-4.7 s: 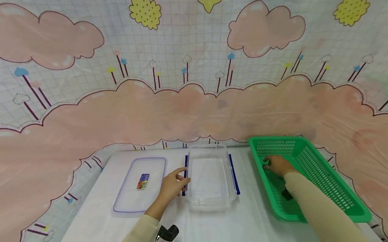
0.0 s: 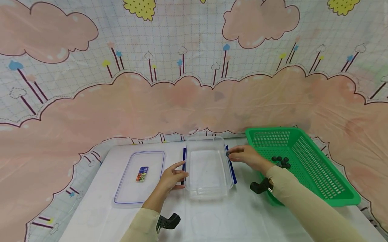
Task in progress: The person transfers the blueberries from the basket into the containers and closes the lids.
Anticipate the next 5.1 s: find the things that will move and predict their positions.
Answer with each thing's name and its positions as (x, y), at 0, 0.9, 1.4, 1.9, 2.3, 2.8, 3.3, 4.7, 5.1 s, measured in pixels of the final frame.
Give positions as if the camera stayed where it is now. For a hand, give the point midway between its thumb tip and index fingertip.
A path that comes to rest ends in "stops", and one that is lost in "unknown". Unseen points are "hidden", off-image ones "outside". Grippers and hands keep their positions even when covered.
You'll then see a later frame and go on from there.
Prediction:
dark blueberry: (228, 153) (216, 152) (206, 153) (201, 158) (197, 162) (191, 160) stops
right hand: (225, 153) (213, 151) (202, 153) (197, 157) (194, 162) (210, 141) unknown

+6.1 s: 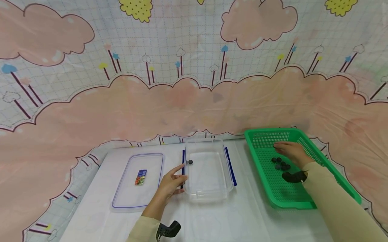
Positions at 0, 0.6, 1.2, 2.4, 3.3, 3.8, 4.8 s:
dark blueberry: (275, 146) (255, 144) (240, 146) (214, 152) (199, 159) (199, 163) (194, 164)
right hand: (268, 145) (251, 142) (235, 145) (211, 151) (195, 158) (195, 163) (198, 152)

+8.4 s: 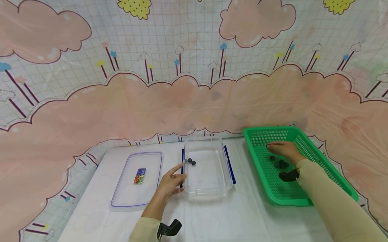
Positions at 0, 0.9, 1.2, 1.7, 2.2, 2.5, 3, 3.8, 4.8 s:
dark blueberry: (268, 147) (247, 144) (242, 145) (230, 146) (221, 150) (213, 150) (204, 151) (200, 162) (198, 169)
right hand: (264, 145) (244, 142) (238, 143) (227, 146) (218, 149) (211, 149) (201, 150) (196, 161) (224, 128)

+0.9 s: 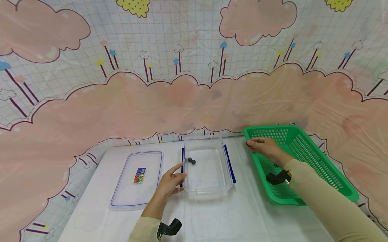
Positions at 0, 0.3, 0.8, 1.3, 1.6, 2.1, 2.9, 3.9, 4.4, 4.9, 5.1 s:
dark blueberry: (247, 143) (242, 144) (230, 146) (221, 149) (213, 150) (204, 150) (200, 161) (198, 169) stops
right hand: (244, 142) (238, 143) (227, 145) (218, 148) (211, 149) (201, 149) (196, 161) (224, 128) (264, 139) (268, 152) (266, 154)

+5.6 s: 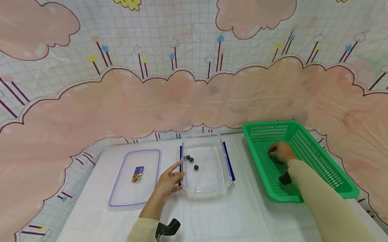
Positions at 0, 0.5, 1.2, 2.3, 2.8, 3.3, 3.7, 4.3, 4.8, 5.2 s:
dark blueberry: (270, 153) (268, 148) (266, 147) (259, 143) (257, 142) (252, 140) (247, 139) (238, 141) (224, 147) (217, 149)
right hand: (264, 153) (262, 148) (261, 146) (254, 141) (252, 139) (249, 138) (244, 138) (235, 140) (221, 146) (213, 148)

